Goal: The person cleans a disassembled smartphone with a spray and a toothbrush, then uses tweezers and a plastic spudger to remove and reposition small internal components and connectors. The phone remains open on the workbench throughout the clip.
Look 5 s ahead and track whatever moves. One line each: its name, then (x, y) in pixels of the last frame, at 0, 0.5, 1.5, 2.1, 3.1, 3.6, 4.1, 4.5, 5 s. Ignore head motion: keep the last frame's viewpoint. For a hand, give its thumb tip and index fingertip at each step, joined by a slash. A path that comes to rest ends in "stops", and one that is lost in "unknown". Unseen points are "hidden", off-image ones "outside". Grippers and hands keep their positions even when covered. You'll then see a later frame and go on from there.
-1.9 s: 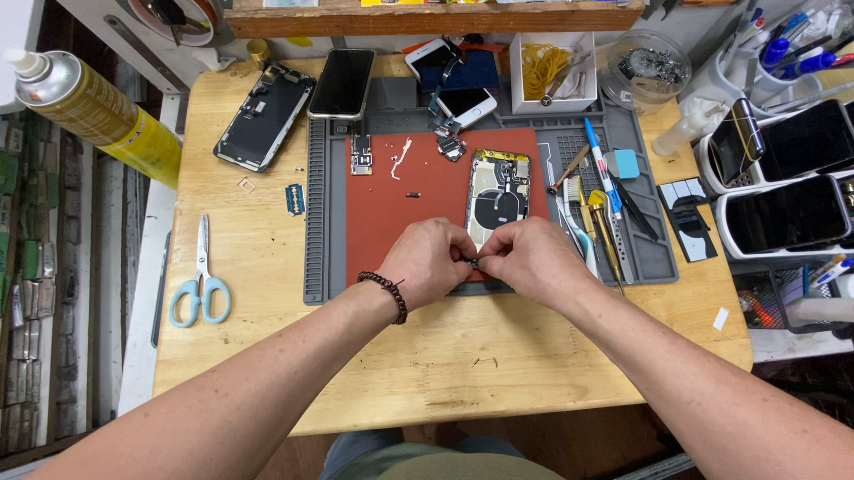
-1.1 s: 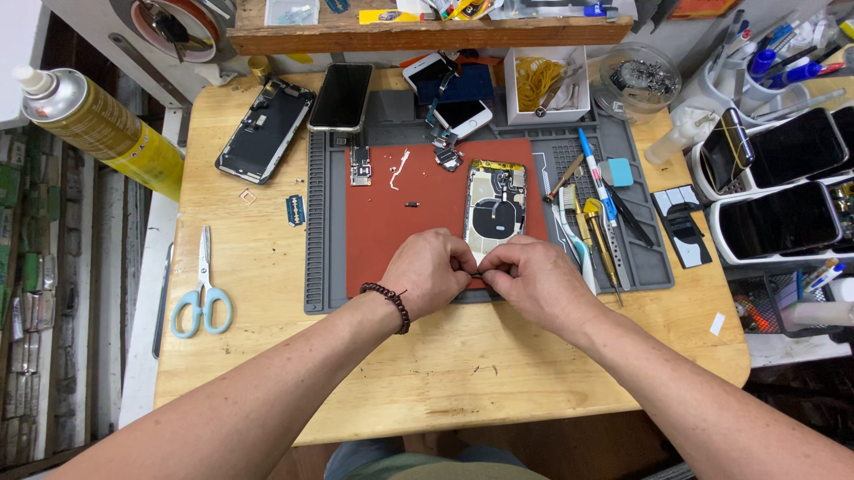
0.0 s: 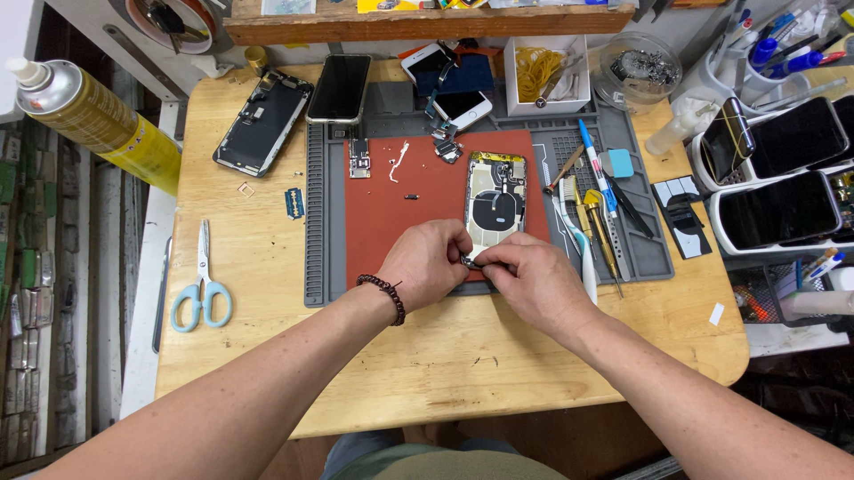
open smartphone chassis: (495, 209) (497, 208) (497, 209) (496, 210) (497, 208) (495, 211) (495, 211) (500, 191) (501, 184)
left hand: (463, 269)/(462, 253) (463, 269)/(463, 259) (465, 265)/(470, 260) (462, 267)/(468, 255) (464, 267)/(471, 262) (465, 268)/(471, 266) (467, 266)/(471, 267) (480, 247)/(480, 246) (473, 240)/(479, 231)
right hand: (487, 269)/(479, 262) (489, 270)/(488, 266) (491, 257)/(491, 259) (504, 249)/(508, 251) (494, 266)/(491, 265) (499, 267)/(496, 260) (493, 275)/(493, 270) (500, 254)/(501, 248) (496, 243)/(499, 236)

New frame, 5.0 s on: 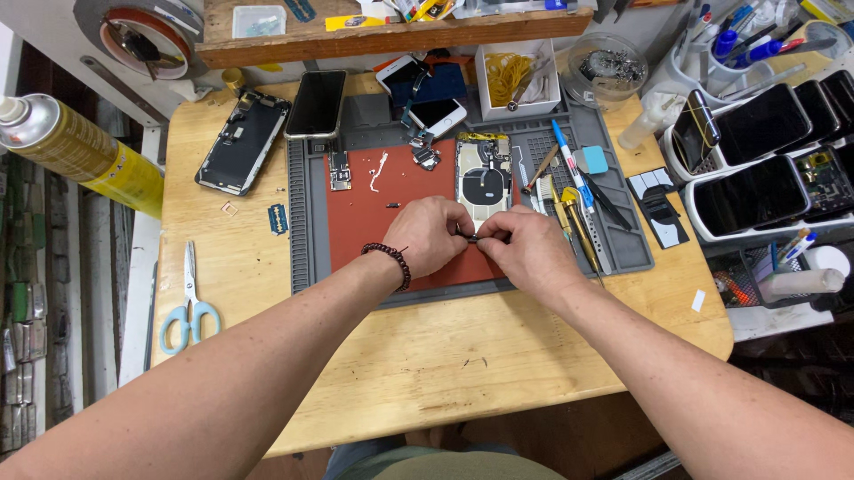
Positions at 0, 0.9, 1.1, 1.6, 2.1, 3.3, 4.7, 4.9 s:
right hand: (482, 246)/(484, 238) (480, 249)/(482, 235) (480, 247)/(477, 240) (483, 249)/(488, 236) (482, 246)/(481, 240) (479, 247)/(484, 235) (486, 245)/(484, 236) (505, 246)/(513, 228)

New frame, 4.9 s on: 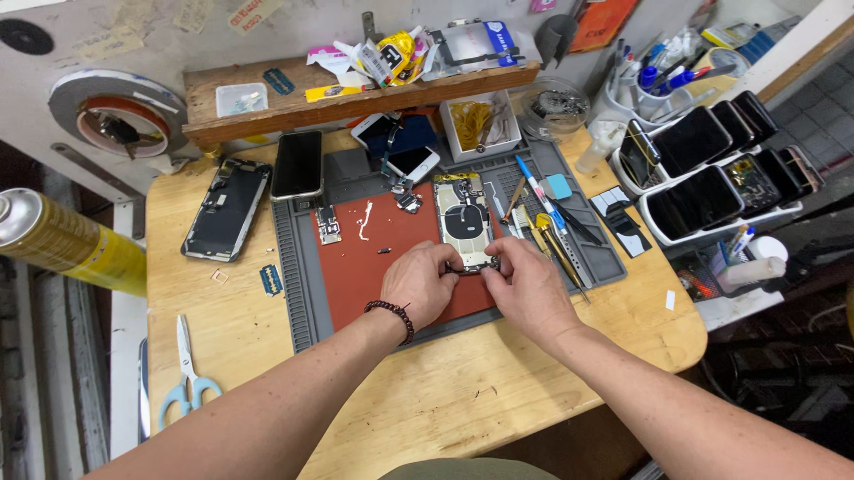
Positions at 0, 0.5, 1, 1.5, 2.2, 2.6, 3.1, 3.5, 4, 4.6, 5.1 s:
black flex cable assembly: (392, 173) (392, 173) (392, 173) (392, 173) (386, 176) (428, 192) (440, 187) (447, 182) (432, 196) (446, 188) (469, 198)
white toothbrush: (531, 251) (531, 251) (553, 276) stops
left hand: (453, 277)/(456, 268) (451, 279)/(461, 248) (444, 275)/(442, 261) (387, 283)/(376, 274) (364, 183)/(358, 180) (408, 197)/(409, 196) (429, 196)/(433, 199) (432, 198)/(432, 193) (420, 203)/(421, 201) (430, 202)/(425, 202) (460, 193)/(459, 189)
right hand: (488, 273)/(492, 255) (510, 269)/(510, 267) (523, 238)/(525, 241) (530, 208)/(527, 220) (522, 190)/(517, 202) (434, 211)/(427, 203) (443, 185)/(441, 192) (457, 188)/(460, 194) (530, 155)/(533, 167) (503, 157)/(499, 163) (459, 174)/(458, 179)

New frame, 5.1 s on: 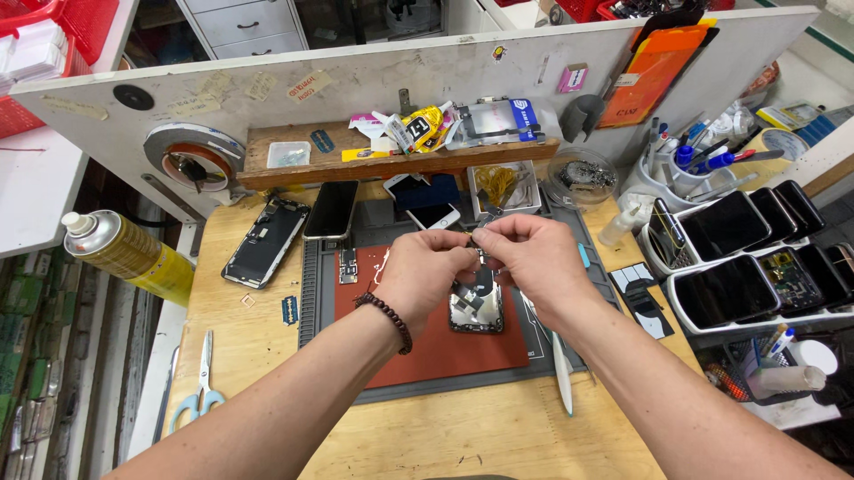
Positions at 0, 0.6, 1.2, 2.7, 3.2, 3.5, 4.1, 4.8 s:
black flex cable assembly: (475, 260) (478, 254) (477, 250) (455, 242) (452, 238) (452, 236) (467, 240) (457, 237)
left hand: (477, 251)/(478, 246) (465, 236)/(473, 240) (463, 235)/(471, 236) (458, 221)/(463, 228) (471, 248)/(472, 242) (473, 246)/(471, 234) (487, 250)/(483, 229) (480, 241)/(470, 223)
right hand: (478, 233)/(478, 237) (476, 225)/(477, 230) (473, 225)/(477, 233) (481, 250)/(477, 239) (485, 260)/(485, 255) (484, 261)/(486, 254) (494, 261)/(494, 217) (490, 256)/(500, 202)

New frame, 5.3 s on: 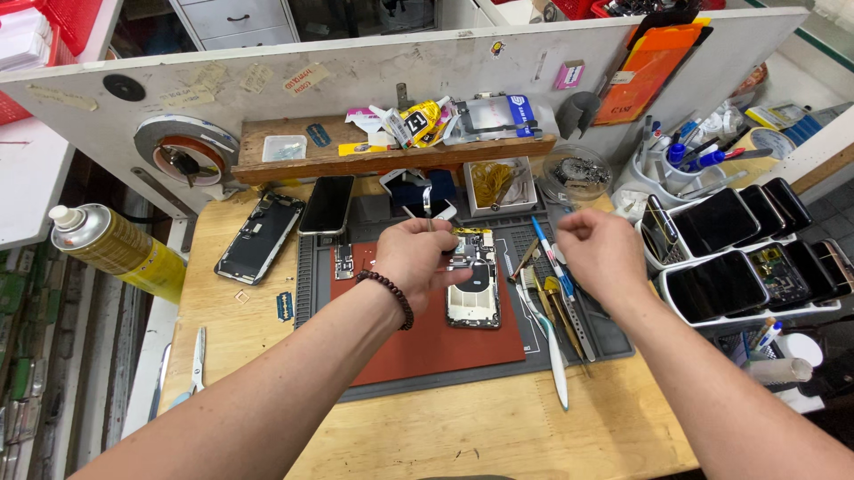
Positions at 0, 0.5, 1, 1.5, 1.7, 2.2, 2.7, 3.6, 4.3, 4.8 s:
black flex cable assembly: (432, 224) (427, 230) (427, 227) (437, 228) (437, 230) (442, 231) (443, 228) (437, 224) (472, 248) (477, 262)
black tweezers: (588, 284) (572, 278) (591, 263) (517, 248) (511, 250) (508, 255) (509, 253) (584, 231) hidden hidden
left hand: (453, 239)/(452, 229) (447, 239)/(448, 236) (451, 234)/(452, 233) (458, 233)/(456, 227) (456, 235)/(455, 229) (461, 237)/(461, 232) (463, 237)/(462, 230) (454, 229)/(455, 230) (466, 229)/(485, 233) (460, 228)/(477, 251)
right hand: (558, 233)/(561, 226) (575, 287)/(562, 267) (586, 275)/(586, 251) (507, 259)/(497, 242) (502, 264)/(494, 248) (500, 267)/(489, 251) (502, 263)/(491, 248) (575, 238)/(571, 223) (501, 242)/(482, 225) (492, 257)/(494, 259)

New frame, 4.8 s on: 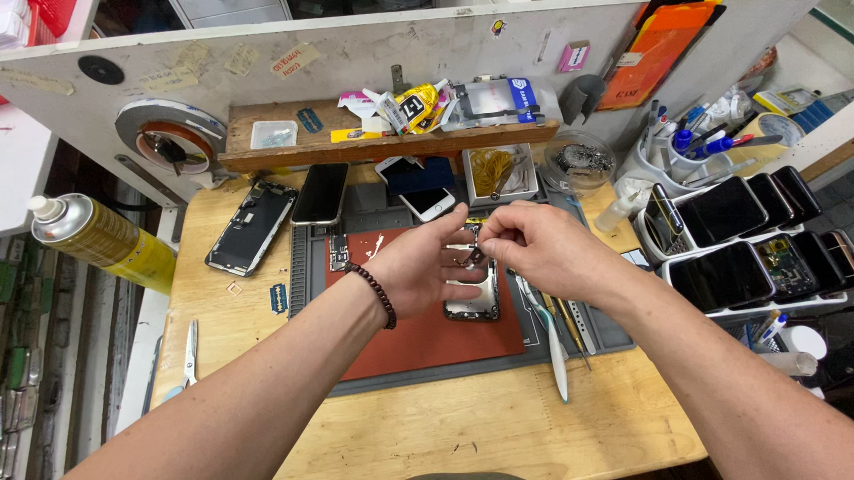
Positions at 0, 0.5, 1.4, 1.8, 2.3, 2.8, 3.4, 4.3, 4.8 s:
black flex cable assembly: (476, 252) (472, 299) (470, 300) (469, 300) (471, 302) (474, 302) (476, 315) (473, 311) (483, 287)
left hand: (459, 217)/(476, 240) (446, 291)/(451, 283) (454, 319)/(460, 298) (456, 313)/(459, 295) (458, 315)/(462, 298) (446, 322)/(455, 296) (453, 338)/(447, 311) (443, 338)/(445, 316) (447, 331)/(445, 313)
right hand: (492, 248)/(493, 249) (478, 291)/(482, 291) (476, 293)/(476, 290) (474, 291)/(473, 287) (475, 295)/(472, 289) (483, 297)/(479, 290) (484, 312)/(481, 306) (476, 312)/(473, 307) (488, 288)/(488, 280)

